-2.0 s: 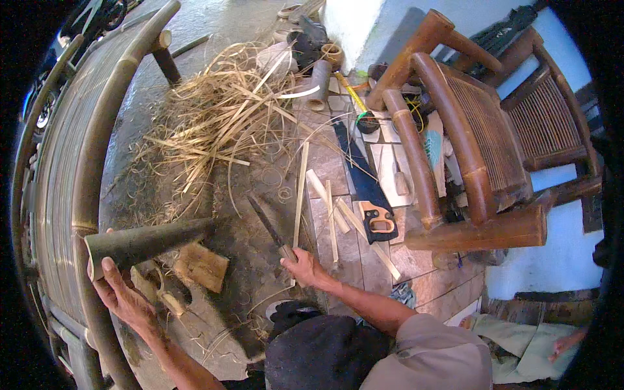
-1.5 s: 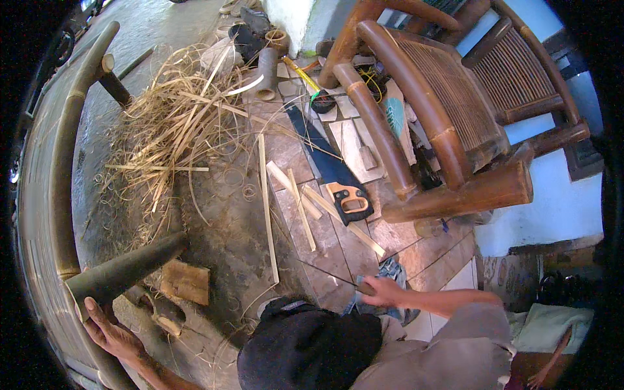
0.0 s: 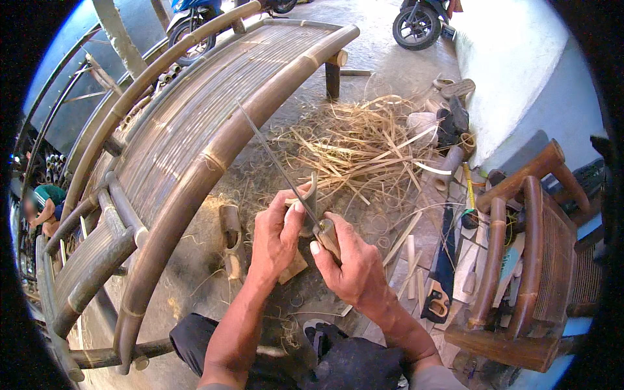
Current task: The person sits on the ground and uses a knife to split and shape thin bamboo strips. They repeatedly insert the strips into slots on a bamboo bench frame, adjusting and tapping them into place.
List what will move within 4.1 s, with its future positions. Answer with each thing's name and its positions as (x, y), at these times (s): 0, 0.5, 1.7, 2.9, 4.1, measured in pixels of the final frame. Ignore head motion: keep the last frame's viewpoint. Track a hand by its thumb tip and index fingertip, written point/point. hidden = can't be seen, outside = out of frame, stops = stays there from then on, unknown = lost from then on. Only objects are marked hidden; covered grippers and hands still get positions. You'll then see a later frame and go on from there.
long knife with wooden handle: (291, 183) (305, 173) (333, 248) (303, 203) (308, 194)
wide split bamboo slab: (306, 200) (311, 201) (356, 175) (383, 182) (383, 182)
thin bamboo strip: hidden hidden (305, 201) (294, 209) (293, 204)
left hand: (300, 201)/(306, 187) (244, 139)/(244, 120) (342, 126)/(335, 138) (293, 205)/(302, 198) (295, 197)/(302, 190)
right hand: (317, 245)/(332, 210) (327, 235)/(340, 220) (341, 267)/(347, 271) (314, 248)/(324, 217) (327, 253)/(339, 223)

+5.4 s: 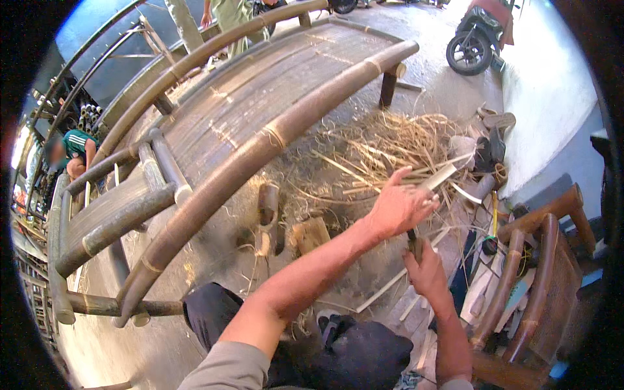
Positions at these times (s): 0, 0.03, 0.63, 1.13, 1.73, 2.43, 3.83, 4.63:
long knife with wooden handle: (409, 230) (407, 238) (404, 248) (342, 277) (309, 260) (327, 269) (322, 246) (314, 214)
thin bamboo strip: hidden hidden hidden (299, 224) (306, 232) (290, 233) (288, 226) (319, 226)
left hand: (435, 205)/(427, 199) (436, 205)/(427, 199) (400, 179)/(394, 173) (218, 186)/(242, 191) (233, 216)/(253, 232) (205, 214)/(226, 228) (221, 212)/(241, 226) (323, 224)/(326, 219)
right hand: (404, 255)/(412, 253) (402, 259)/(409, 258) (393, 275)/(396, 280) (334, 284)/(341, 283) (303, 262)/(313, 263) (323, 273)/(332, 274) (322, 268)/(331, 272) (348, 235)/(358, 227)

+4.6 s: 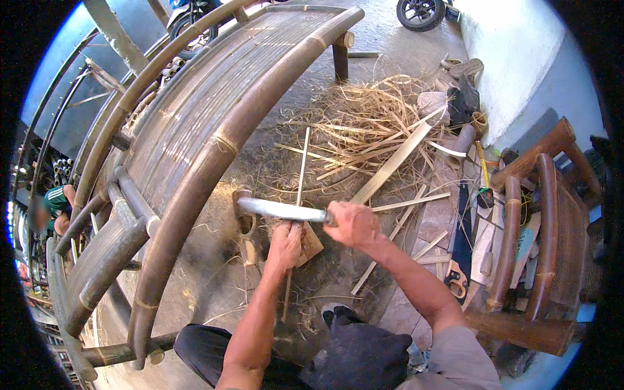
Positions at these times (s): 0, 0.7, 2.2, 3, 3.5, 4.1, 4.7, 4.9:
long knife with wooden handle: (288, 211) (275, 234) (364, 206) (330, 175) (328, 168) (338, 197) (324, 255) (321, 262)
thin bamboo strip: (295, 222) (286, 242) (307, 188) (322, 198) (333, 204) (324, 182) (299, 245) (300, 253)
left hand: (299, 219)/(302, 213) (288, 234)/(288, 219) (303, 178)/(304, 168) unknown
right hand: (329, 224)/(338, 213) (314, 241)/(325, 233) (368, 234)/(364, 237) (354, 205)/(337, 229) (358, 207)/(347, 228) (339, 208)/(337, 197) (320, 261)/(331, 252) (323, 265)/(333, 259)

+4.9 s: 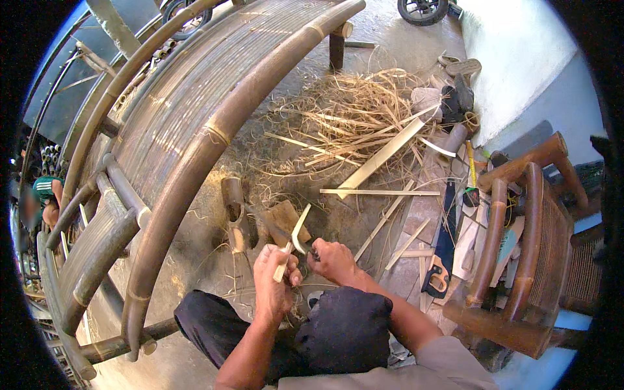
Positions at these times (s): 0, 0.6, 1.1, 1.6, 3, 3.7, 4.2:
long knife with wooden handle: (308, 252) (302, 240) (357, 175) (293, 224) (365, 167) (369, 177) (346, 189)
thin bamboo strip: (291, 246) (309, 265) (272, 270) (304, 232) (277, 277) (285, 258) (306, 279)
left hand: (282, 249)/(282, 257) (310, 262)/(317, 261) (277, 284)/(283, 275) (308, 235)/(312, 240) (270, 306)/(277, 295) (272, 291)/(275, 281) (308, 260)/(306, 241)
right hand: (310, 255)/(320, 249) (335, 249)/(339, 241) (364, 194)/(374, 192) (330, 232)/(335, 228) (364, 193)/(372, 191) (357, 191)/(366, 189) (327, 212)/(324, 223)

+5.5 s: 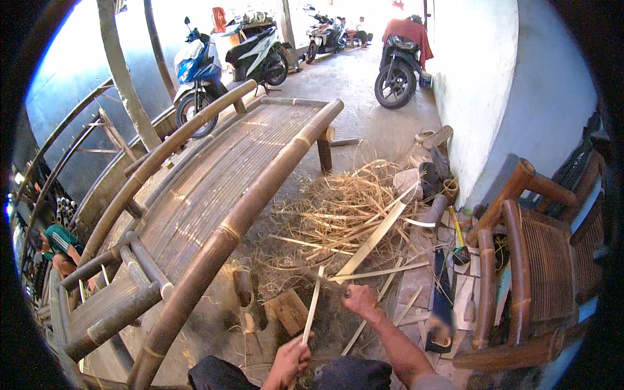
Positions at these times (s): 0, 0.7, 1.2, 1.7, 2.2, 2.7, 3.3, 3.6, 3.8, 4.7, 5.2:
long knife with wooden handle: (327, 283) (339, 317) (327, 328) (305, 310) (310, 319) (309, 324) (311, 319) (312, 318) hidden hidden hidden
thin bamboo strip: (308, 327) (218, 317) (242, 314) (252, 317) (258, 311) (253, 313) (252, 315) (249, 321) (241, 321) (199, 300) (74, 318)
left hand: (302, 342)/(309, 336) (250, 307)/(255, 304) (266, 302)/(272, 304) (276, 304)/(277, 306) (279, 302)/(280, 305) (277, 304)/(275, 307) (273, 303)/(274, 307) (269, 305)/(271, 310) (265, 304)/(271, 308) (207, 311)/(194, 296) (84, 305)/(83, 307)
right hand: (336, 302)/(343, 299) (344, 335)/(353, 332) (325, 334)/(332, 332) (312, 329)/(320, 325) (315, 331)/(325, 330) (310, 332)/(322, 331) (321, 335)/(332, 332) (321, 333)/(332, 330) (323, 331)/(331, 325) (270, 289)/(281, 290) (191, 264)/(192, 245)

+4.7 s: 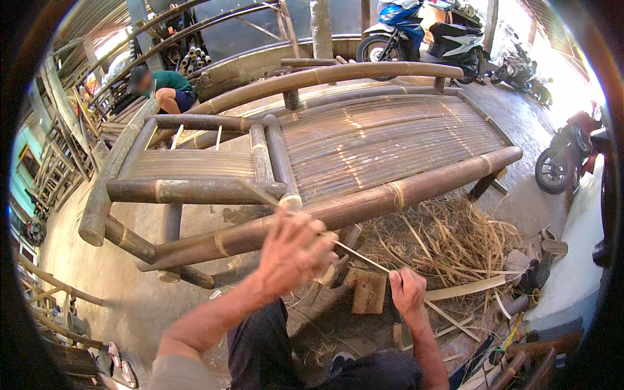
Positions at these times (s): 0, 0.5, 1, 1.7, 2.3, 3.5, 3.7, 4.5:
thin bamboo strip: (322, 236) (147, 157) (173, 150) (195, 152) (196, 139) (193, 154) (198, 155) (199, 157)
left hand: (330, 256)/(332, 235) (172, 152)/(168, 153) (174, 147)/(171, 146) (197, 150)/(191, 150) (189, 137)/(180, 135) (189, 142)/(179, 137) (197, 145)/(186, 138) (219, 149)/(206, 153)
right hand: (390, 272)/(395, 278) (331, 192)/(344, 177) (335, 195)/(346, 182) (339, 194)/(347, 184) stops

